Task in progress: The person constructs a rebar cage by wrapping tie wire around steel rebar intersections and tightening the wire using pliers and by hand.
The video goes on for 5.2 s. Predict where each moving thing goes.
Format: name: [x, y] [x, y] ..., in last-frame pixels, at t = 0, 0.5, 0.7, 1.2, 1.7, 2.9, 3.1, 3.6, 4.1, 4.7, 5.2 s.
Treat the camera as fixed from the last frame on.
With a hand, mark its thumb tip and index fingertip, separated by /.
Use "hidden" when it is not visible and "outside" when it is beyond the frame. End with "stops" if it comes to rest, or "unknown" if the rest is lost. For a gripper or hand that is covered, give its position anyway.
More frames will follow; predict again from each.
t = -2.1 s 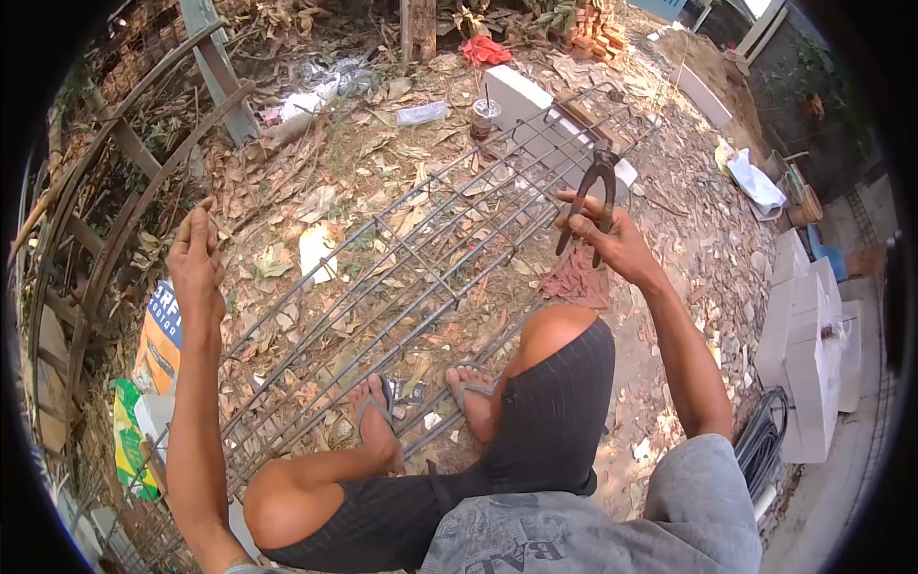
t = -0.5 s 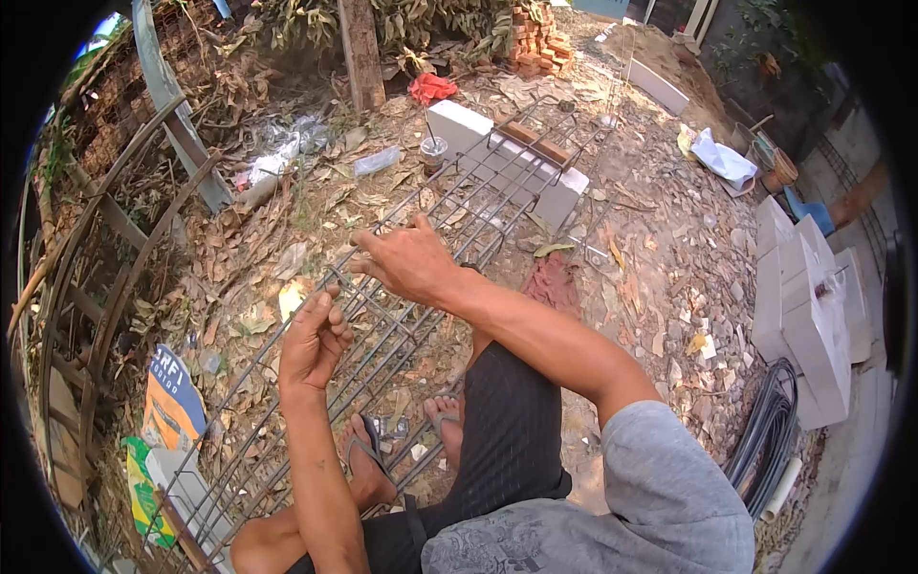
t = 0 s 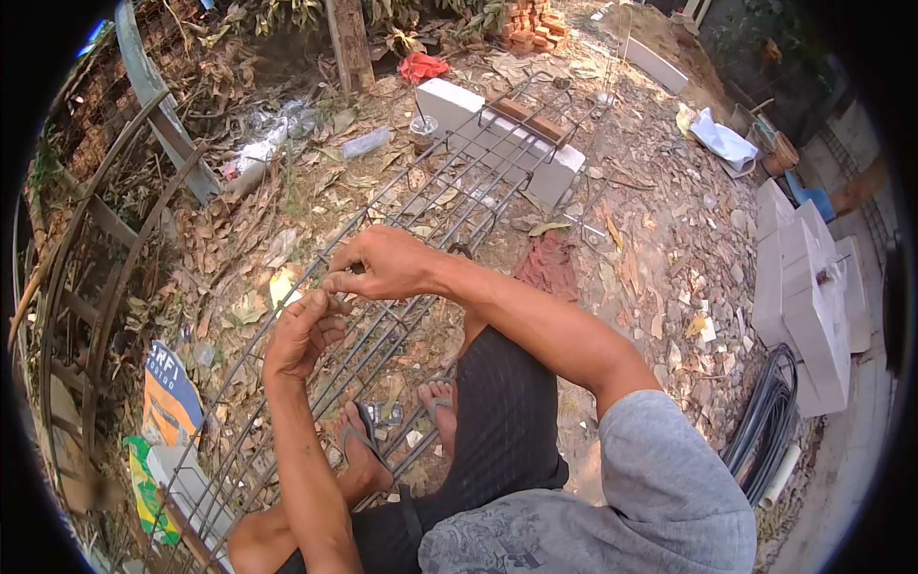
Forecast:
thin tie wire piece: [327, 287] [315, 281] hidden hidden hidden [343, 377] [343, 377] [346, 378] [358, 380] stops
left hand: [324, 290]/[334, 296] [314, 286]/[306, 298] [282, 339]/[275, 334] [354, 353]/[353, 378] [355, 363]/[360, 374] [354, 386]/[347, 380] stops
right hand: [334, 286]/[333, 274] [333, 278]/[326, 274] [343, 269]/[341, 260] [373, 293]/[372, 285] [381, 289]/[379, 283] [346, 353]/[349, 349] [338, 364]/[339, 358] [342, 369]/[353, 359] [361, 380]/[363, 375] [359, 381]/[367, 380] [385, 405]/[372, 386]

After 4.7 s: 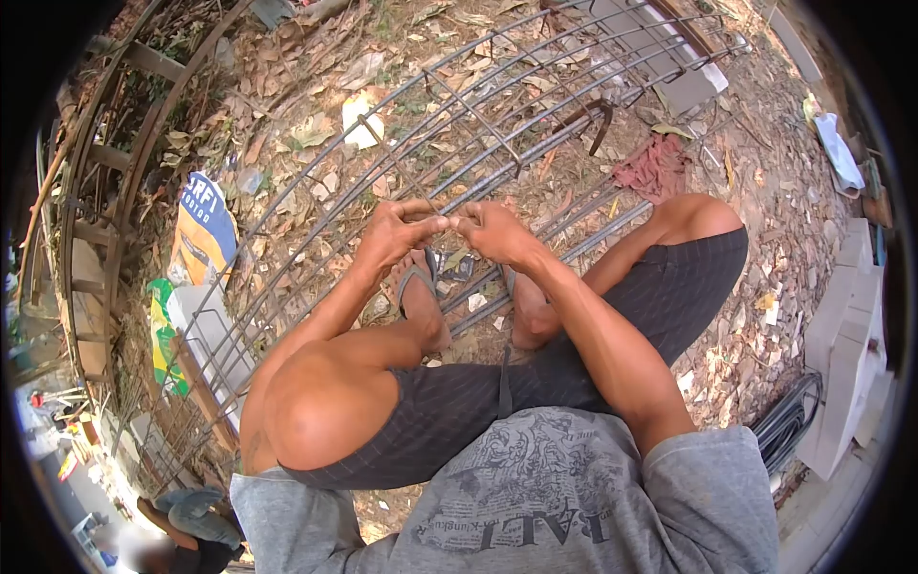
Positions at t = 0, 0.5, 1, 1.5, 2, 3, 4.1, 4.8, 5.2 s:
dark metal pincer pliers: [595, 113] [595, 113] [595, 113] [595, 113] [595, 113] [595, 113] [595, 113] [604, 121] [784, 90]
thin tie wire piece: [449, 220] [453, 228] [438, 242] [434, 228] [438, 240] [445, 220] [449, 221] [444, 216] [447, 213]
right hand: [448, 222]/[454, 223] [477, 258]/[466, 231] [439, 277]/[434, 239] [423, 250]/[419, 241] [427, 275]/[433, 265] [449, 226]/[450, 220] [457, 228]/[453, 227] [605, 95]/[628, 97] unknown

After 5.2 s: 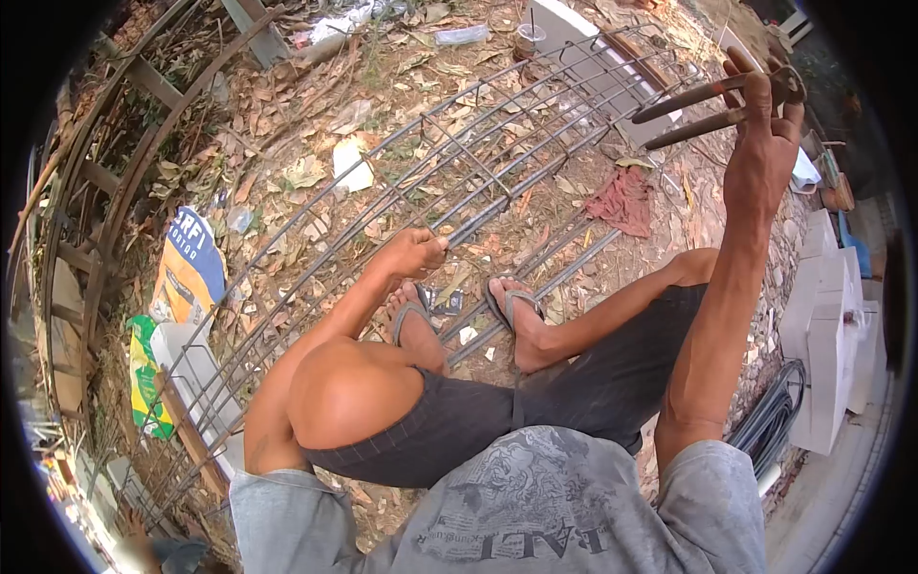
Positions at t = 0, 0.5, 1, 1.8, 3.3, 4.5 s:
dark metal pincer pliers: [721, 105] [526, 285] [483, 294] [474, 295] [481, 291] [474, 291]
right hand: [754, 78]/[747, 66] [522, 315]/[512, 297] [497, 318]/[485, 295] [485, 313]/[481, 286] [490, 312]/[488, 299] [481, 311]/[485, 293]

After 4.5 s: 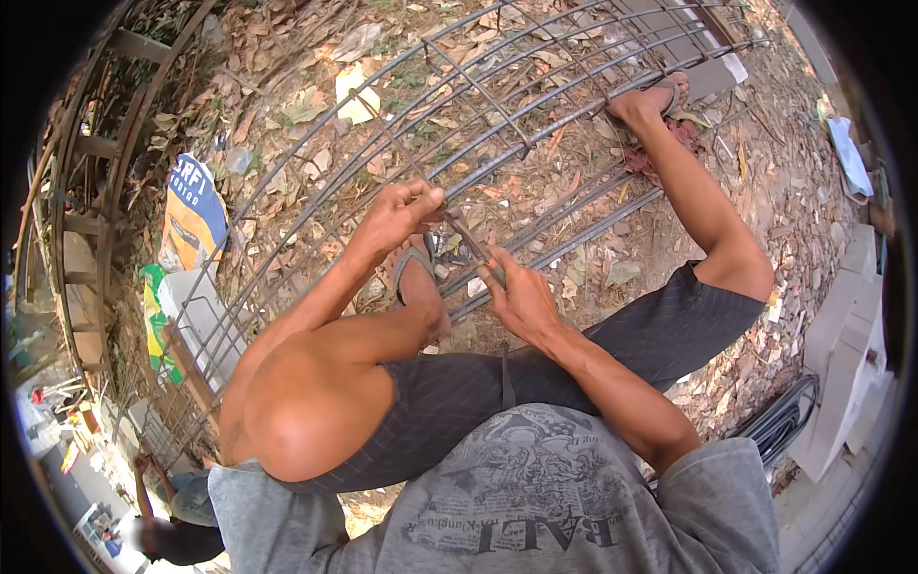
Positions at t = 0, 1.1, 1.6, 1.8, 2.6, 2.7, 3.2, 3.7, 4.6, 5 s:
dark metal pincer pliers: [478, 251] [488, 263] [492, 243] [482, 254] [494, 238] [490, 243] [494, 245] [495, 238] [499, 243] [501, 249]
left hand: [441, 191]/[438, 211] [441, 189]/[438, 210] [441, 187]/[442, 208] [415, 164]/[437, 206] [416, 163]/[436, 205] [415, 163]/[436, 205] [412, 165]/[434, 203] [441, 222]/[420, 257] [474, 239]/[490, 240] [441, 206]/[444, 198]
right hand: [482, 278]/[491, 256] [486, 280]/[476, 279] [508, 274]/[537, 246] [486, 289]/[497, 288] [504, 279]/[529, 248] [487, 282]/[495, 285] [504, 285]/[524, 248] [519, 270]/[519, 253] [487, 252]/[478, 247] [499, 228]/[493, 222]

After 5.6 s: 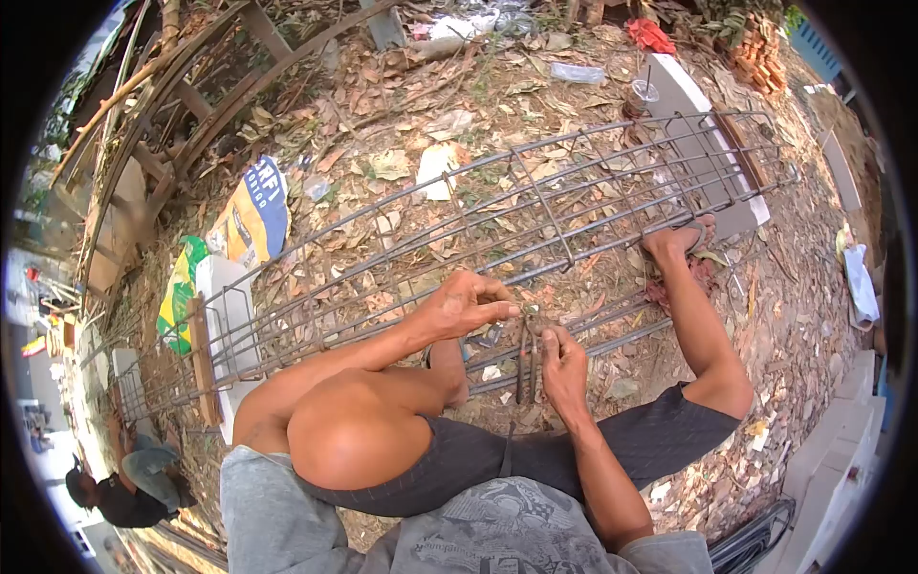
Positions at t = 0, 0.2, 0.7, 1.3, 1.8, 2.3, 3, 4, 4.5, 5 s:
thin tie wire piece: hidden hidden hidden hidden hidden hidden [534, 180] [543, 197] stops
left hand: [515, 310]/[510, 311] [508, 307]/[508, 308] [510, 314]/[512, 311] [499, 246]/[495, 165] [484, 226]/[484, 154] [488, 230]/[485, 154] [536, 191]/[537, 196] [541, 198]/[543, 202] [544, 177]/[548, 206] [546, 181]/[543, 207]
right hand: [548, 333]/[542, 330] [558, 344]/[541, 348] [534, 335]/[528, 325] [591, 307]/[587, 304] [565, 320]/[561, 315] [583, 315]/[580, 304] [545, 162]/[550, 170] [558, 202]/[553, 189] [546, 189]/[553, 194] [538, 209]/[539, 207]

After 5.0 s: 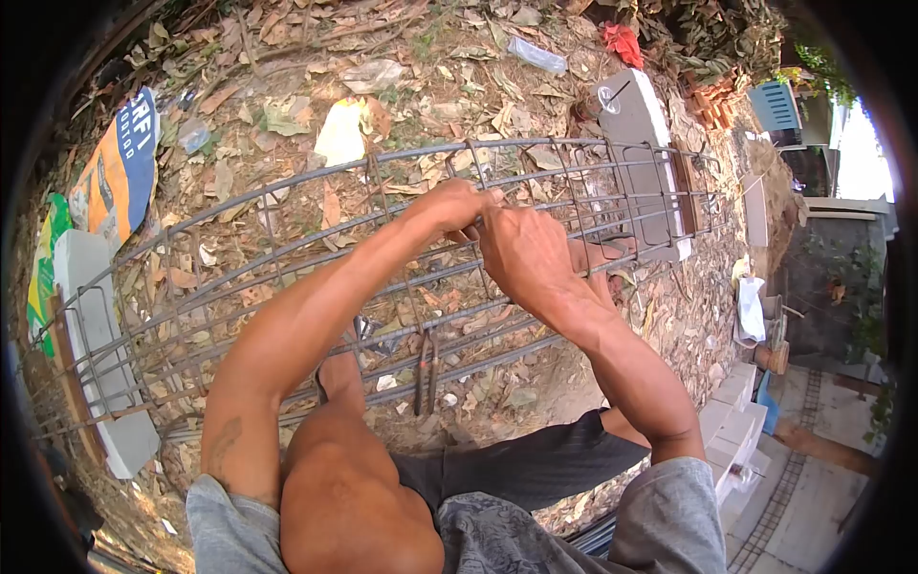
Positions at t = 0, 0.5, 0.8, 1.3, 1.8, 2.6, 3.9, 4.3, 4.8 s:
thin tie wire piece: [491, 210] [477, 225] [481, 209] [491, 229] [474, 225] [493, 213] [492, 206] [494, 217] [491, 215]
left hand: [502, 192]/[484, 218] [495, 200]/[484, 224] [485, 186]/[477, 211] [499, 212]/[486, 227] [479, 193]/[476, 213] [485, 207]/[481, 188] [486, 220]/[472, 227] stops
right hand: [494, 236]/[494, 230] [489, 258]/[483, 233] [495, 232]/[470, 221] [483, 272]/[494, 236] [452, 264]/[478, 229] [492, 205]/[498, 216] [515, 218]/[511, 204] [505, 225]/[508, 216] [513, 229]/[504, 219]

